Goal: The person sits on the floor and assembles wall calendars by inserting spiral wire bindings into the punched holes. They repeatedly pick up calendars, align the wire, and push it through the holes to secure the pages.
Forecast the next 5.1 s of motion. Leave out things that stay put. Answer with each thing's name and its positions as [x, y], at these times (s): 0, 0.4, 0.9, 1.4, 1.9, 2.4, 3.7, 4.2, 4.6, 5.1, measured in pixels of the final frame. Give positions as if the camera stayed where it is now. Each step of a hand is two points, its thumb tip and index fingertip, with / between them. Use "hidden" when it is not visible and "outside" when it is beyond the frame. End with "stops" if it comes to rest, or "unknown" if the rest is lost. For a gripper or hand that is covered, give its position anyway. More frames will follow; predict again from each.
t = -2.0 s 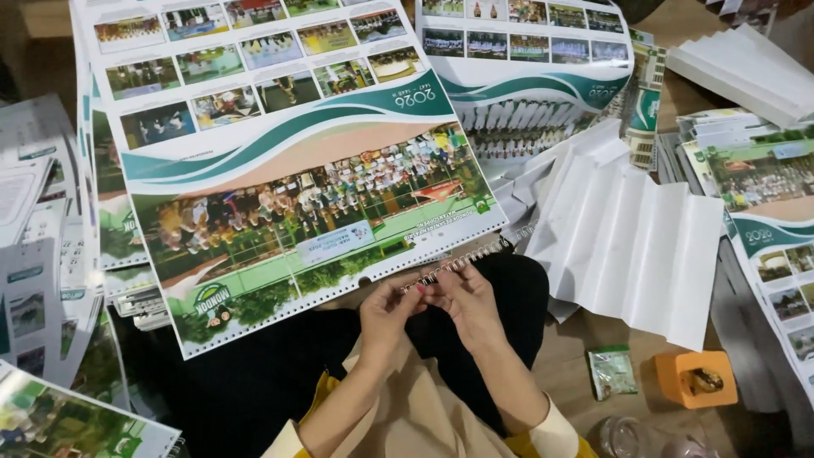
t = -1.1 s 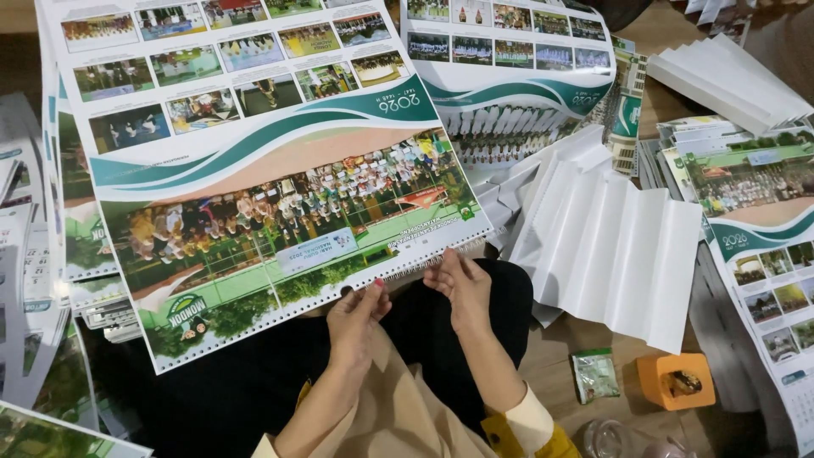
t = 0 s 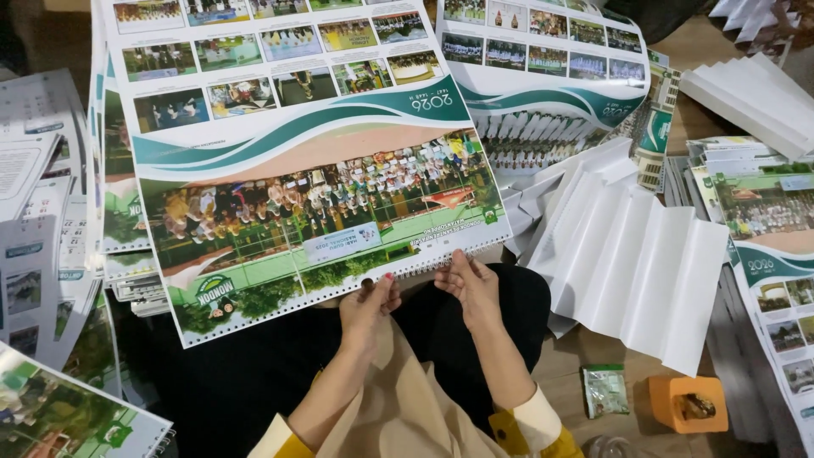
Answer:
2026 wall calendar with green photo cover: [295, 127] [295, 125] [294, 128] [293, 126] [295, 127] [293, 127] [323, 106] [324, 116] stops
white spiral binding wire: [439, 265] [444, 266] [444, 265] [445, 264] [445, 263] [446, 265] [476, 238] stops
white spiral binding wire: hidden hidden hidden hidden hidden hidden hidden [529, 254] [399, 301] [326, 314]
left hand: [390, 275]/[386, 290] [389, 274]/[382, 290] [389, 274]/[383, 289] [390, 273]/[384, 291] [392, 274]/[386, 292] [393, 274]/[393, 295] [398, 284]/[399, 284] [404, 328]/[411, 318] [348, 335]/[347, 326] [270, 346]/[270, 330]
right hand: [456, 252]/[453, 266] [470, 248]/[465, 260] [469, 250]/[464, 264] [472, 249]/[466, 255] [470, 249]/[470, 253] [469, 248]/[469, 254] [552, 234]/[557, 238] [544, 245]/[534, 236] [365, 327]/[363, 319] [359, 302]/[351, 292]

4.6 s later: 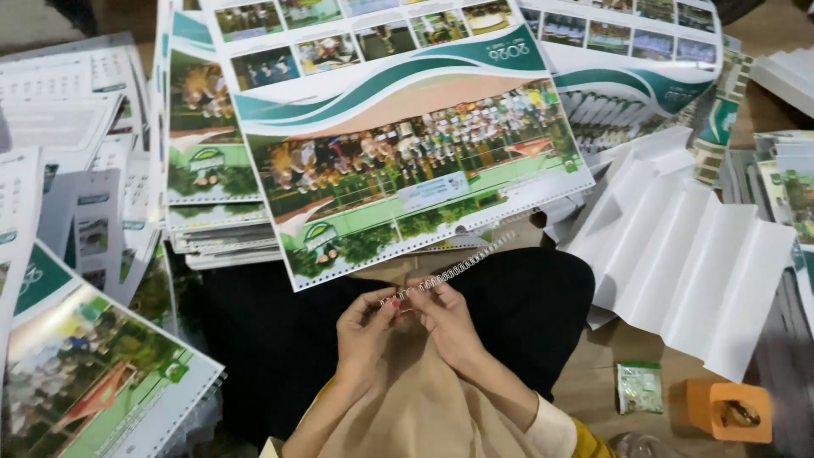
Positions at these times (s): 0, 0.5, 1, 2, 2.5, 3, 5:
white spiral binding wire: [448, 271] [375, 278] [372, 266] [369, 267] [370, 268] [373, 267] hidden
left hand: [395, 300]/[393, 292] [321, 304]/[319, 289] [319, 284]/[320, 284] [326, 281]/[325, 275] [334, 276]/[329, 276] [339, 275]/[335, 277] [95, 252]/[70, 264]
right hand: [412, 294]/[410, 286] [408, 269]/[399, 260] [403, 251]/[401, 263] [408, 251]/[422, 261] [414, 244]/[429, 257] [425, 238]/[431, 253] [476, 252]/[468, 242]

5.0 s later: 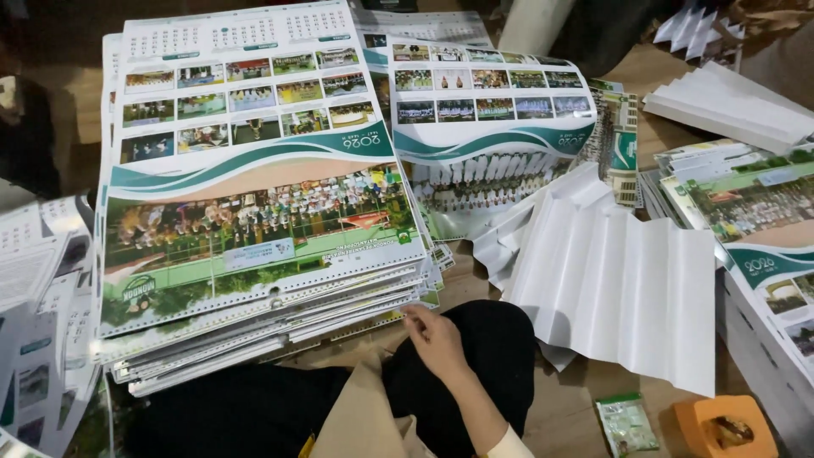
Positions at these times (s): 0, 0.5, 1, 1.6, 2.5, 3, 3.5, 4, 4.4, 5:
2026 wall calendar with green photo cover: [252, 165] [239, 164] [233, 165] [235, 160] [233, 159] [233, 161] [228, 159] [235, 166] [231, 171] [233, 188]
right hand: [408, 320]/[401, 311] [429, 255]/[427, 243] [423, 259]/[429, 247] [433, 240]/[425, 223] [438, 252]/[431, 247] [435, 251]/[431, 239] stops

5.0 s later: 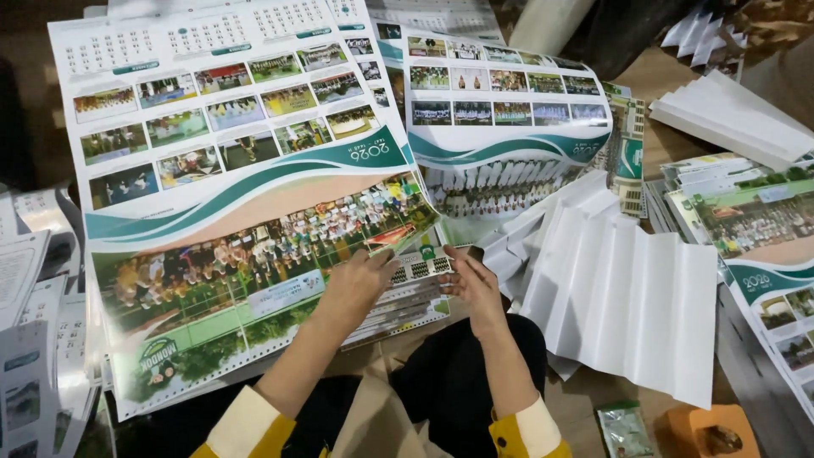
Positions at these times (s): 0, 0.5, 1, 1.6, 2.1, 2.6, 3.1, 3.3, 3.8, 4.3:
2026 wall calendar with green photo cover: [248, 191] [248, 185] [193, 111] [252, 189] [251, 182] [232, 214] [312, 319] [316, 330] [326, 302] [267, 62]
left hand: [381, 283]/[394, 265] [384, 272]/[391, 254] [153, 153]/[171, 151] [391, 288]/[394, 275] [363, 239]/[367, 238] [311, 298]/[355, 264] [354, 400]/[315, 334] [103, 394]/[64, 415] [150, 353]/[123, 353] [8, 175]/outside
right hand: [458, 260]/[448, 248] [464, 258]/[450, 249] [460, 260]/[447, 249] [459, 259]/[448, 246] [461, 258]/[447, 247] [485, 257]/[454, 257] [470, 302]/[467, 277] [473, 285]/[480, 267] [449, 263]/[459, 249] [536, 57]/[554, 4]

